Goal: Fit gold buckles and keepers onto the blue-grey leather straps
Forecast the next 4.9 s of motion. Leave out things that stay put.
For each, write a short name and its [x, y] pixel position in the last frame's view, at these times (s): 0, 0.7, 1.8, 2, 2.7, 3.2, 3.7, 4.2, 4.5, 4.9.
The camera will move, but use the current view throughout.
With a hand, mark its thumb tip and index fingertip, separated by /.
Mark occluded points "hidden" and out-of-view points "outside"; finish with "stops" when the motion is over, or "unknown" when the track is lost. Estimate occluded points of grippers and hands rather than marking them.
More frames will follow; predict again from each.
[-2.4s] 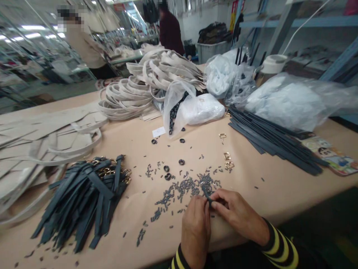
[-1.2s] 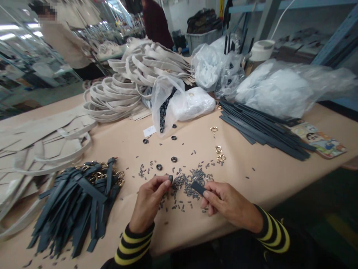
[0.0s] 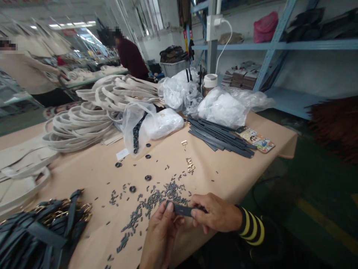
blue-grey leather strap: [185, 211] [206, 165] [205, 219] [206, 222] [204, 214] [196, 219] [188, 219] [184, 221] [186, 226] [183, 226]
gold buckle: [191, 169] [192, 166] [189, 211] [190, 217] [188, 213] [204, 220] [198, 227] [195, 228] [194, 227] [193, 233]
left hand: [174, 203]/[176, 204] [194, 168]/[192, 173] [187, 208]/[187, 220] [188, 210]/[187, 226] [185, 211]/[186, 224] [205, 215]/[209, 232] [196, 221]/[199, 230] [193, 224]/[197, 238] [193, 228]/[195, 245] [186, 229]/[193, 240]
right hand: [195, 213]/[192, 218] [205, 172]/[206, 174] [214, 219]/[206, 219] [216, 221]/[208, 221] [214, 215]/[208, 215] [210, 223]/[205, 216] [207, 228]/[198, 225] [200, 238]/[193, 236] [198, 233]/[195, 239] [196, 234]/[196, 230]

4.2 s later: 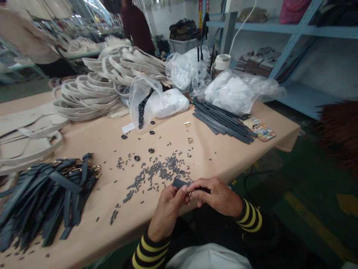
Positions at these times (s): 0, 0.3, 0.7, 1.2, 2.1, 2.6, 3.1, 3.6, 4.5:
blue-grey leather strap: [181, 184] [181, 187] [179, 187] [178, 188] [179, 188] [181, 199] [184, 206] [165, 185] [153, 166]
gold buckle: [189, 189] [188, 189] [187, 193] [187, 192] [188, 193] [186, 198] [174, 195] [157, 184] [137, 171]
left hand: [188, 186]/[189, 198] [187, 189]/[188, 201] [182, 189]/[187, 198] [183, 189]/[187, 198] [185, 191]/[186, 195] [179, 197]/[183, 197] [179, 200]/[178, 201] [160, 185]/[160, 186] [145, 167]/[146, 175]
right hand: [193, 196]/[187, 195] [192, 193]/[188, 198] [189, 194]/[190, 191] [192, 193]/[190, 194] [188, 194]/[191, 197] [187, 198]/[189, 200] [181, 195]/[186, 203] [166, 189]/[171, 187] [151, 155]/[155, 157]

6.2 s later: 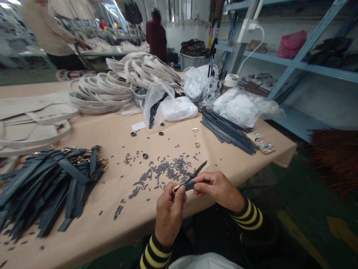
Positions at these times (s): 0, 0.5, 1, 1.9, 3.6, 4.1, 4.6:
blue-grey leather strap: [191, 180] [192, 182] [191, 181] [194, 193] hidden hidden hidden
gold buckle: [176, 188] [176, 190] [177, 190] [174, 199] hidden hidden hidden
dark leather keeper loop: [190, 185] [190, 187] [187, 187] [191, 195] hidden hidden hidden
left hand: [183, 188]/[183, 196] [183, 189]/[184, 198] [183, 189]/[186, 198] [186, 196]/[184, 203] unknown
right hand: [193, 187]/[190, 186] [195, 186]/[191, 187] [190, 190]/[191, 187] [199, 191]/[196, 184] [176, 166]/[175, 167] [215, 134]/[215, 133] [202, 139]/[203, 142]

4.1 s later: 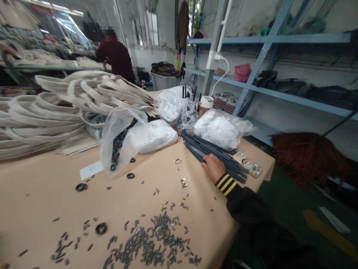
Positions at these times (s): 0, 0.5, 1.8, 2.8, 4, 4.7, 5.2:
blue-grey leather strap: hidden [193, 182] outside [181, 241] outside [201, 240] [207, 193]
dark leather keeper loop: [101, 229] [101, 229] [101, 229] [103, 231] outside [180, 231] hidden
right hand: [204, 164]/[204, 162] [194, 187]/[196, 188] outside [187, 244]/[185, 248] outside [211, 245]/[205, 246] [214, 196]/[213, 201]

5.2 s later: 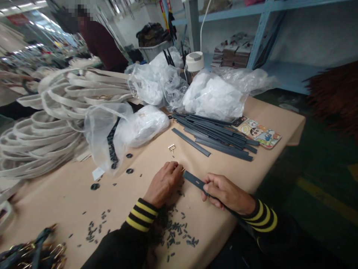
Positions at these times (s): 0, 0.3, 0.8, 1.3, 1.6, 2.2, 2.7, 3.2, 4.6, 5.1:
blue-grey leather strap: [197, 182] [199, 181] [186, 215] [183, 241] [186, 262] [178, 267] [171, 267] outside outside outside
gold buckle: [183, 170] [180, 164] [181, 224] [172, 248] [171, 260] [189, 263] [185, 266] [189, 265] outside outside
left hand: [183, 174]/[185, 172] [181, 167]/[182, 169] [178, 230]/[176, 247] outside/[173, 257] outside/[168, 261] [187, 265]/[186, 261] outside outside outside outside
right hand: [203, 186]/[205, 190] [204, 185]/[204, 188] [185, 243]/[182, 233] [185, 259]/[185, 247] [192, 268]/[190, 260] outside/[188, 264] outside outside outside outside

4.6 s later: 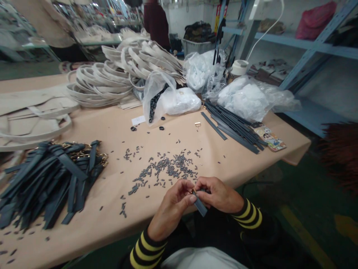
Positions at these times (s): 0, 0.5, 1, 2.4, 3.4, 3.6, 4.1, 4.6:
blue-grey leather strap: [200, 205] [185, 187] [165, 160] [179, 173] [198, 178] [200, 173] [200, 196] [197, 203]
gold buckle: [192, 191] [174, 177] [159, 157] [165, 177] [183, 188] [180, 192] [181, 195] [183, 200]
dark leather keeper loop: [162, 128] [162, 128] [162, 128] [184, 171] [187, 188] [183, 192] [195, 196] [191, 201]
left hand: [195, 195]/[193, 190] [179, 183]/[175, 186] [161, 157]/[162, 164] [171, 176]/[170, 182] [185, 193]/[186, 194] [188, 194]/[186, 196] [192, 196]/[189, 202] [193, 201]/[191, 204]
right hand: [195, 195]/[197, 196] [186, 189]/[189, 195] [168, 159]/[171, 162] [182, 170]/[181, 171] [191, 192]/[191, 192] [191, 192]/[187, 192] [208, 199]/[212, 203] [204, 204]/[208, 212]

